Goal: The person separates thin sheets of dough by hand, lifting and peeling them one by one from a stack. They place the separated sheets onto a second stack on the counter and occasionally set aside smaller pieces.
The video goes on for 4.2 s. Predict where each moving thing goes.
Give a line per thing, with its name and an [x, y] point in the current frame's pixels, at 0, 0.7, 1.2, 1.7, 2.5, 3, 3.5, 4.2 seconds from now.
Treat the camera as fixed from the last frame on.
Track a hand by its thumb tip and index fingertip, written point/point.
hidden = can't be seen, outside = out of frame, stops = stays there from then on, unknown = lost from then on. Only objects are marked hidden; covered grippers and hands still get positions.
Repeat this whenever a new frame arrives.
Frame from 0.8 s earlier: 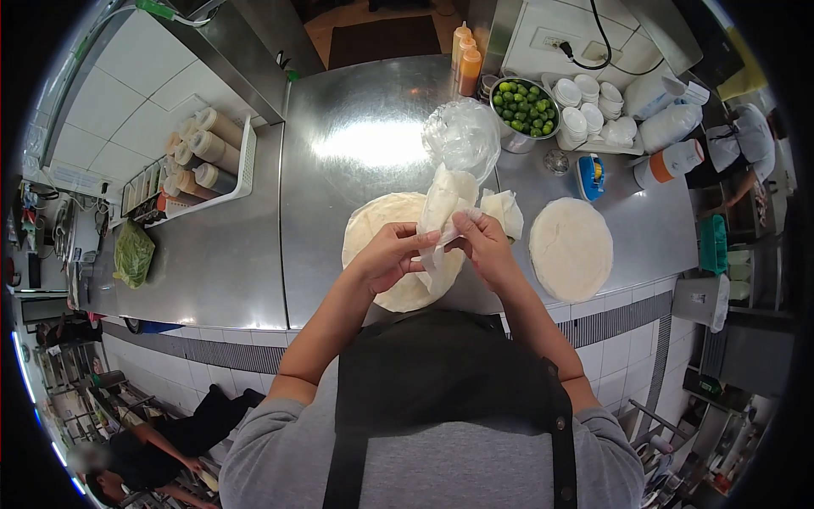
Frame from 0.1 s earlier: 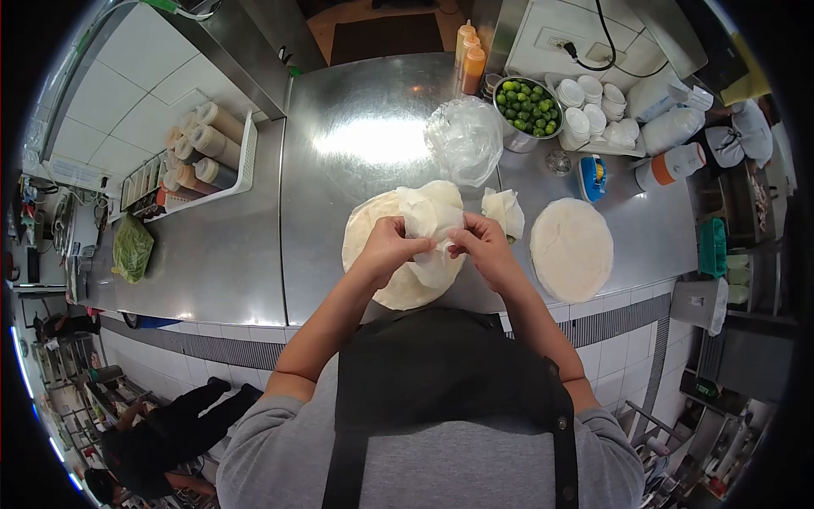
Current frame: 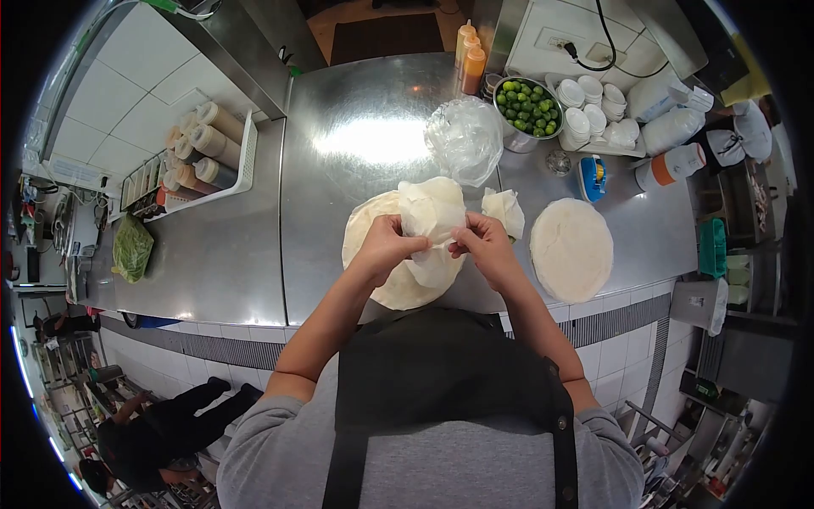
left hand: [428, 245]/[428, 230] [439, 250]/[440, 224] [439, 249]/[437, 215] [419, 248]/[414, 204] [412, 218]/[408, 210] [442, 241]/[429, 232] [440, 232]/[437, 217] [433, 221]/[441, 209]
right hand: [454, 229]/[450, 235] [452, 227]/[461, 235] [440, 236]/[445, 246] [446, 231]/[454, 230] [446, 207]/[456, 216] [442, 221]/[442, 219] [447, 227]/[448, 224] [443, 218]/[456, 219]

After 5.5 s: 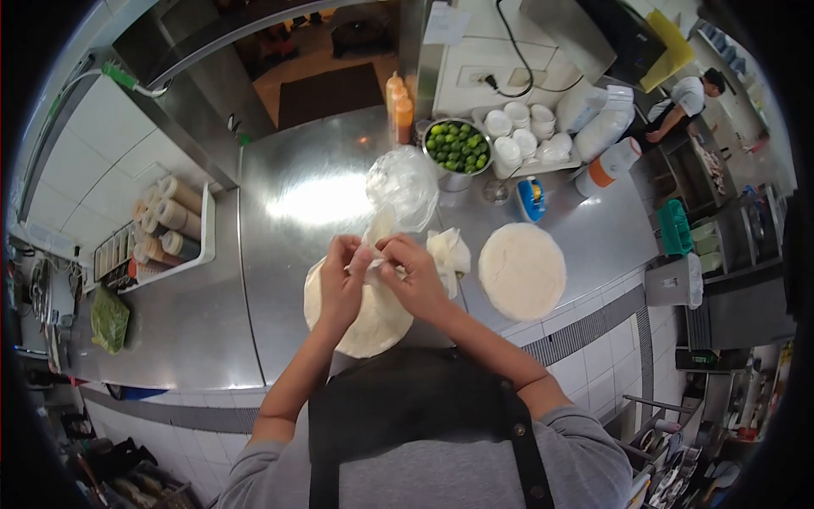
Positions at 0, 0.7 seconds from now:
thin translucent dough sheet: [376, 244] [388, 284]
left hand: [370, 247]/[365, 254] [380, 264]/[380, 275]

